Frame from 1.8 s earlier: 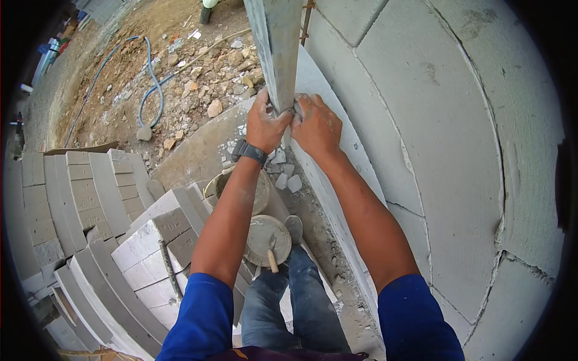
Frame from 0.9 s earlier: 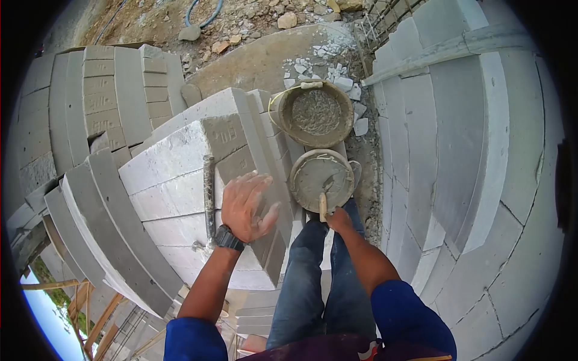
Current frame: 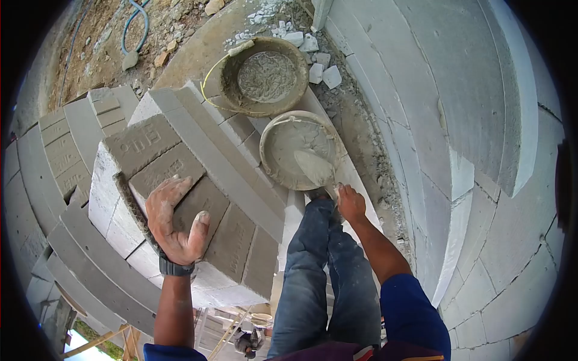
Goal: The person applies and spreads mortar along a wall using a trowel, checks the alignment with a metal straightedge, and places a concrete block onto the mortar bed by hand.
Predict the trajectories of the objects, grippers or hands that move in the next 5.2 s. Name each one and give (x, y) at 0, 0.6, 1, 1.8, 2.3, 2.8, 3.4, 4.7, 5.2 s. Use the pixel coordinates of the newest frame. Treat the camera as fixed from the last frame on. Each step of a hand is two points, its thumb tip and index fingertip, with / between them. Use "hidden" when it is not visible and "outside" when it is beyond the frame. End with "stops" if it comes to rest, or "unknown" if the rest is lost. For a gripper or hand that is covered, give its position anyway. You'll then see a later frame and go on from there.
mortar trowel with wooden handle: (319, 172) (346, 198) (355, 193) (385, 52) (411, 146) (396, 65) (425, 177) (427, 204) (375, 142)
left hand: (206, 215)/(186, 183) (192, 215)/(184, 190) (186, 190)/(159, 175) (193, 196)/(176, 178) (198, 193)/(179, 179) (200, 192)/(184, 180) (201, 192)/(187, 183) stops
right hand: (340, 196)/(341, 185) (352, 231)/(357, 217) (361, 217)/(369, 211) (391, 96)/(396, 92) (411, 186)/(417, 174) (405, 118)/(412, 105) (422, 216)/(428, 209) (375, 233)/(408, 226) (374, 173)/(380, 166)

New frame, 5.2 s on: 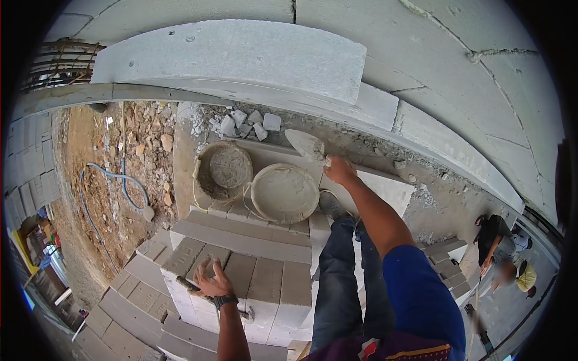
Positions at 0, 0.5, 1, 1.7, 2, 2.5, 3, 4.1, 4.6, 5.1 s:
mortar trowel with wooden handle: (310, 149) (339, 149) (335, 131) (334, 132) (272, 124) (262, 119) (226, 108) (216, 109) (378, 173) (397, 130)
left hand: (216, 261)/(211, 260) (217, 261)/(212, 261) (213, 260)/(210, 260) (214, 264)/(208, 261) (214, 263)/(207, 262) (213, 265)/(205, 262) (215, 265)/(206, 262) (215, 265)/(206, 263) (216, 262)/(210, 263) (234, 270)/(220, 267)
right hand: (325, 169)/(329, 159) (357, 169)/(360, 157) (349, 148)/(352, 139) (343, 153)/(349, 143) (286, 140)/(291, 129) (278, 138)/(284, 122) (236, 122)/(244, 110) (237, 141)/(248, 123) (380, 218)/(391, 202) (394, 165)/(404, 157)

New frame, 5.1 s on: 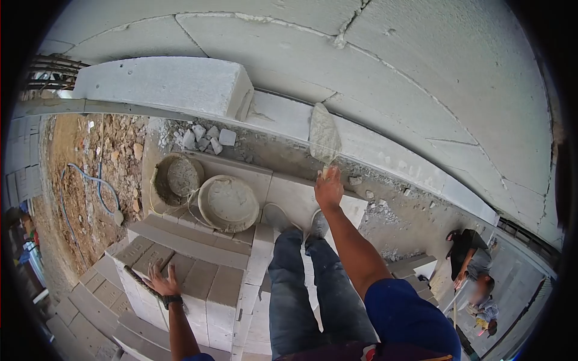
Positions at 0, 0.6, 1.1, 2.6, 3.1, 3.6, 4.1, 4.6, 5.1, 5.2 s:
mortar trowel with wooden handle: (325, 141) (327, 153) (323, 177) (352, 172) (294, 162) (340, 199) (246, 217) (254, 217) stops
left hand: (170, 265)/(159, 261) (178, 267)/(169, 266) (177, 266)/(170, 267) (181, 267)/(176, 269) (182, 266)/(175, 268) (182, 266)/(177, 269) (182, 268)/(176, 267) (182, 268)/(177, 268) (258, 264)/(238, 254) (324, 273)/(303, 260)
right hand: (321, 176)/(333, 167) (321, 193)/(322, 195) (330, 202)/(325, 218) (352, 190)/(337, 203) (300, 182)/(288, 202) (320, 228)/(331, 225) (253, 235)/(253, 228) (281, 246)/(286, 233) (386, 270)/(387, 265) (405, 277)/(405, 274)

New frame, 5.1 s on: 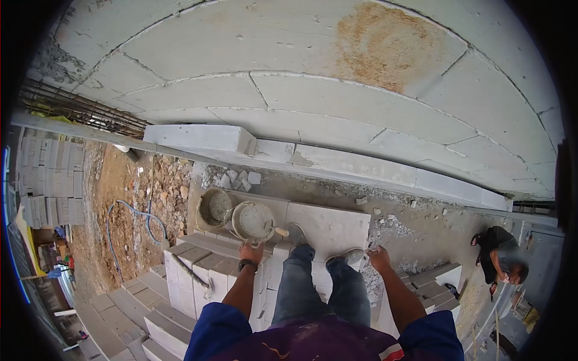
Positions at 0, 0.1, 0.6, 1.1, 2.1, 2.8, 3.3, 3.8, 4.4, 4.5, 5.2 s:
left hand: (264, 243)/(252, 239) (304, 244)/(292, 238) (386, 262)/(374, 251) (384, 240)/(375, 232) (474, 208)/(471, 202) (483, 204)/(480, 203) (486, 204)/(484, 203) (486, 203)/(484, 202) (492, 203)/(491, 203) (496, 202)/(494, 202) (503, 204)/(499, 202)
right hand: (366, 252)/(370, 251) (389, 260)/(391, 259) (403, 321)/(408, 313) (423, 304)/(421, 306) (493, 233)/(490, 236) (505, 213)/(507, 212) (507, 213)/(511, 212) (506, 213)/(508, 213) (518, 215)/(518, 216) stops

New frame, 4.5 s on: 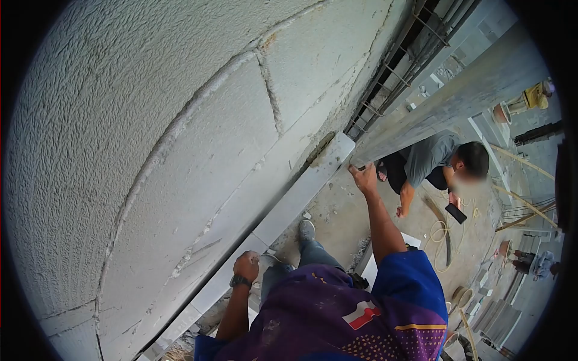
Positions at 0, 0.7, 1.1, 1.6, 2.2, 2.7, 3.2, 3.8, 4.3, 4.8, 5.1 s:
left hand: (257, 257)/(257, 256) (250, 270)/(248, 268) (253, 276)/(249, 272) (249, 273)/(248, 270) (256, 274)/(248, 270) (254, 275)/(246, 272) (255, 273)/(245, 267) (254, 274)/(247, 269) (253, 272)/(249, 270) stops
right hand: (350, 167)/(357, 159) (353, 166)/(358, 159) (327, 184)/(326, 177) (308, 192)/(305, 186) (312, 190)/(309, 184) (317, 192)/(313, 185) (322, 191)/(317, 185) (323, 187)/(317, 181) (324, 188)/(317, 182) (333, 182)/(328, 171) (277, 214)/(275, 202)

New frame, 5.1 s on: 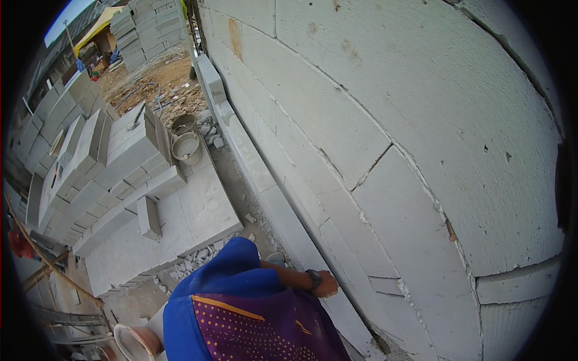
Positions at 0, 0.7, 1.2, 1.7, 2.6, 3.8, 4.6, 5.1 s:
left hand: (325, 293)/(326, 292) (322, 295)/(324, 293) (323, 292)/(324, 292) (324, 297)/(326, 292) (319, 293)/(322, 291) (331, 295)/(332, 283) (298, 240)/(296, 238) (255, 232)/(249, 230)
right hand: (359, 319)/(367, 317) (357, 317)/(365, 315) (357, 315)/(364, 314) (357, 316)/(363, 315) (354, 315)/(360, 315) (344, 303)/(350, 301) (322, 308)/(323, 308) (294, 284)/(298, 284)

